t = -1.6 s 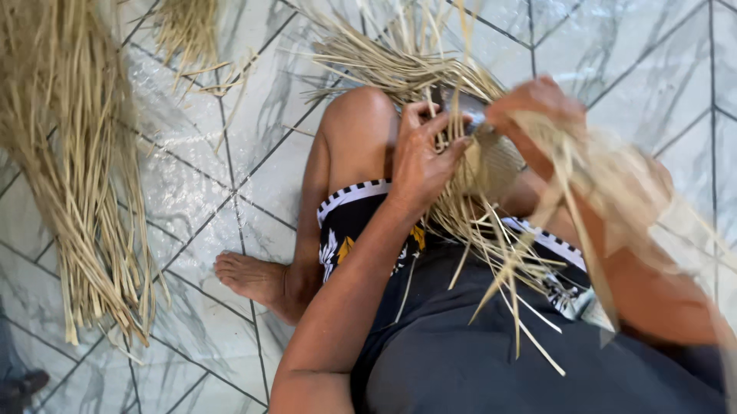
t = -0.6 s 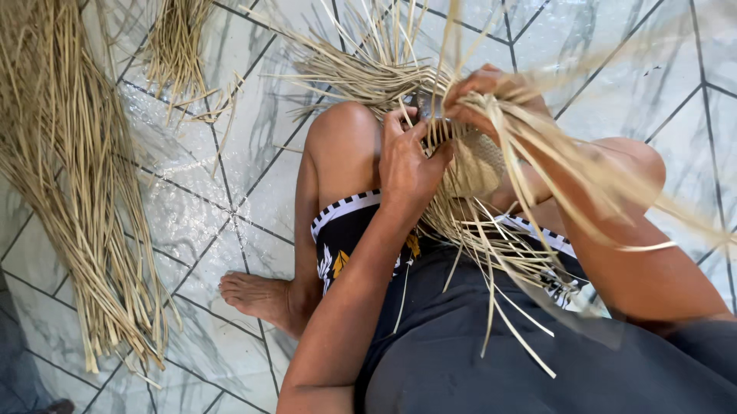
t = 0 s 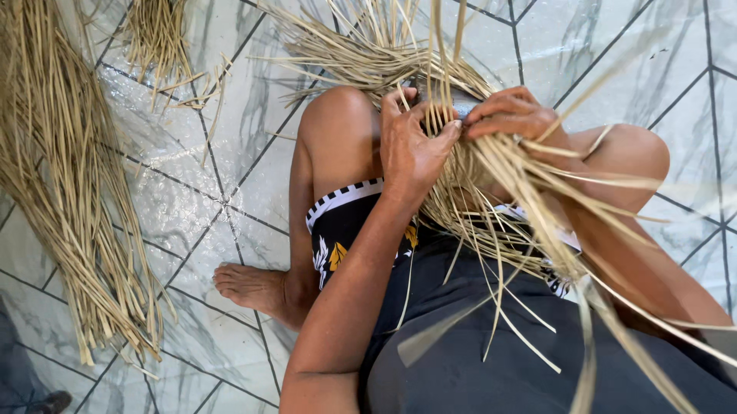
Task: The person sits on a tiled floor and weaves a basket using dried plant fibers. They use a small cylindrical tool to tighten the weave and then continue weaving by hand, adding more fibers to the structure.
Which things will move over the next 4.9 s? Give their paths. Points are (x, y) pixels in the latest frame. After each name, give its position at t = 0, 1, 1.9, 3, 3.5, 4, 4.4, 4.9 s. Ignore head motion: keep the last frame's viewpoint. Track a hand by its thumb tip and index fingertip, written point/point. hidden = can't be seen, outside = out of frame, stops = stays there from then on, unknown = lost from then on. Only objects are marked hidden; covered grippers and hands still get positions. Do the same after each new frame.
partly woven straw basket on a cylindrical mold: (456, 144) (470, 141) stops
left hand: (455, 122)/(450, 117) (465, 122)/(458, 99) (458, 123)/(461, 113) (469, 114)/(466, 110) (468, 118)/(466, 110) (476, 114)/(471, 101) (478, 113)/(472, 109) (468, 118)/(463, 109)
right hand: (502, 152)/(469, 132) (469, 99)/(465, 92) (477, 141)/(476, 123) (497, 163)/(484, 142) (477, 104)/(479, 92) (503, 120)/(498, 98) (488, 100)/(506, 57) (493, 113)/(501, 89)

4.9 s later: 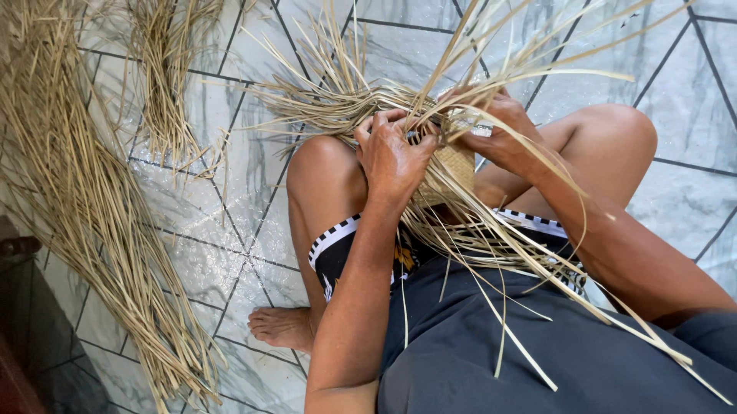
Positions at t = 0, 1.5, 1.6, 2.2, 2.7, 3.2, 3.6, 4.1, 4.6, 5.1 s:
partly woven straw basket on a cylindrical mold: (438, 163) (441, 165) (439, 165) (444, 162) (443, 165) (426, 158) (421, 157) (416, 157) (435, 158) (438, 152)
left hand: (429, 139)/(425, 131) (436, 139)/(426, 122) (438, 135)/(427, 121) (445, 130)/(427, 119) (444, 124)/(432, 104) (317, 20)/(310, 25) (169, 5)/(82, 28) (353, 154)/(344, 150) (434, 157)/(443, 132) (435, 145)/(438, 109)
right hand: (445, 133)/(448, 110) (437, 123)/(443, 124) (440, 122)/(444, 126) (449, 124)/(444, 114) (473, 151)/(465, 137) (486, 254)/(484, 257) (618, 273)/(608, 296) unknown

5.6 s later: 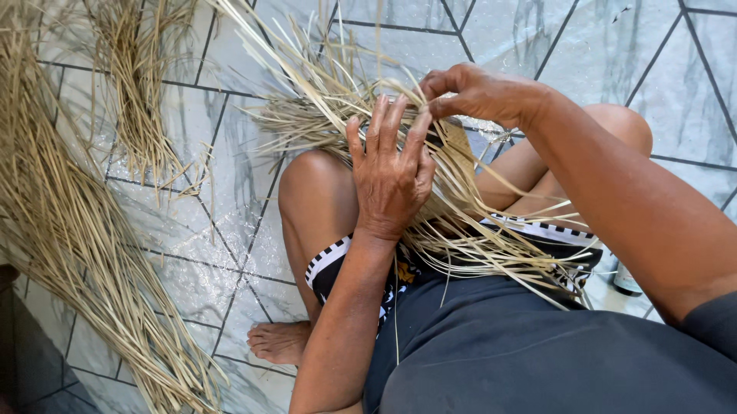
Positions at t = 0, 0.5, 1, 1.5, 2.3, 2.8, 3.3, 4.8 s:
partly woven straw basket on a cylindrical mold: (438, 163) (439, 162) (438, 169) (437, 171) (435, 173) (440, 179) (419, 174) (414, 192)
left hand: (416, 149)/(420, 112) (428, 138)/(425, 136) (428, 142)/(426, 137) (426, 138)/(426, 134) (436, 183)/(437, 158) (453, 191)/(457, 157) (407, 168)/(360, 155) (373, 202)/(372, 179)
right hand: (419, 115)/(420, 121) (425, 92)/(418, 103) (435, 122)/(431, 118) (445, 135)/(443, 134) (444, 138)/(443, 140) (393, 159)/(381, 148) (344, 228)/(343, 213) (366, 165)/(356, 162)

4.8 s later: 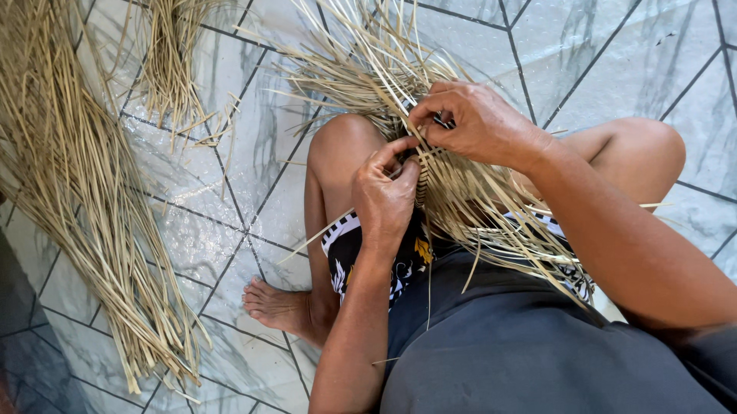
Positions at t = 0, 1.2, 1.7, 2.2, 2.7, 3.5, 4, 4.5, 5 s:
left hand: (414, 167)/(417, 143) (427, 161)/(413, 145) (428, 162)/(411, 145) (425, 157)/(415, 128) (424, 162)/(418, 132) (426, 161)/(420, 139) (427, 158)/(406, 139) (425, 162)/(405, 133) (291, 174)/(295, 168)
right hand: (418, 124)/(406, 122) (456, 201)/(447, 200) (433, 140)/(429, 136) (539, 42)/(531, 30) (445, 147)/(428, 145) (429, 138)/(400, 143) (419, 103)/(422, 99) (436, 157)/(447, 151) (434, 156)/(446, 149)

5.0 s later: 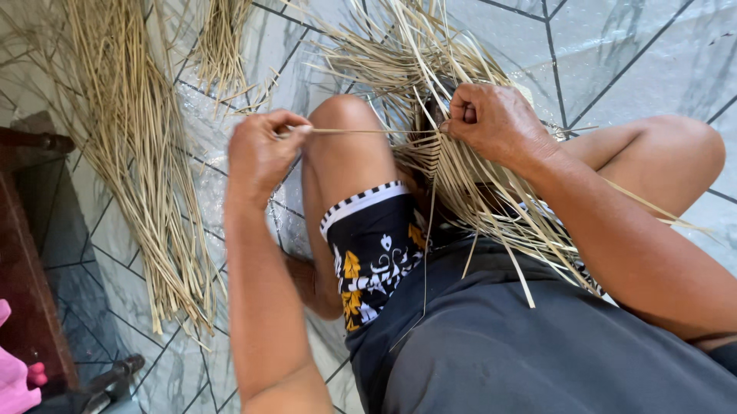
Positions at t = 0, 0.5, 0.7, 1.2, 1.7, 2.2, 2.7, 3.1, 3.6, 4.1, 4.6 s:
partly woven straw basket on a cylindrical mold: (474, 143) (476, 144) (474, 143) (474, 133) (476, 127) (477, 125) (472, 118) (484, 108) (482, 112) (486, 115) (491, 108)
left hand: (310, 131)/(315, 126) (252, 104)/(253, 109) (267, 168)/(284, 162) (312, 174)/(321, 173) (312, 138)/(315, 129) (443, 123)/(431, 108) (445, 125)/(421, 102) (447, 121)/(431, 100) (445, 124)/(432, 106) (444, 122)/(432, 107) (471, 96)/(437, 69)
right hand: (447, 129)/(460, 124) (448, 124)/(464, 124) (450, 124)/(464, 124) (447, 127)/(459, 120) (510, 90)/(501, 80) (530, 142)/(483, 114) (428, 69)/(427, 77) outside (445, 116)/(485, 21) (450, 100)/(502, 19) (506, 83)/(518, 45)

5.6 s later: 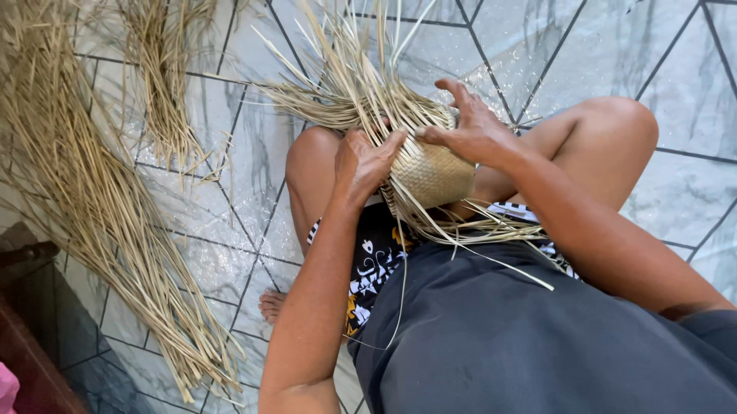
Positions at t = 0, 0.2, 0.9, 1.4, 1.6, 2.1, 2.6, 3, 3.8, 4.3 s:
left hand: (408, 126)/(385, 140) (394, 122)/(387, 125) (356, 152)/(348, 142) (399, 138)/(355, 131) (433, 143)/(366, 112) (445, 131)/(421, 123) (445, 124)/(413, 133) (448, 119)/(419, 124) (593, 381)/(649, 289) (391, 173)/(387, 159)
right hand: (419, 144)/(433, 85) (416, 158)/(428, 89) (552, 105)/(570, 85) (558, 104)/(569, 100) (558, 103)/(568, 101) (556, 101)/(566, 102) (558, 105)/(568, 103) (568, 106)/(569, 106) (419, 161)/(398, 148) (418, 196)/(408, 185)

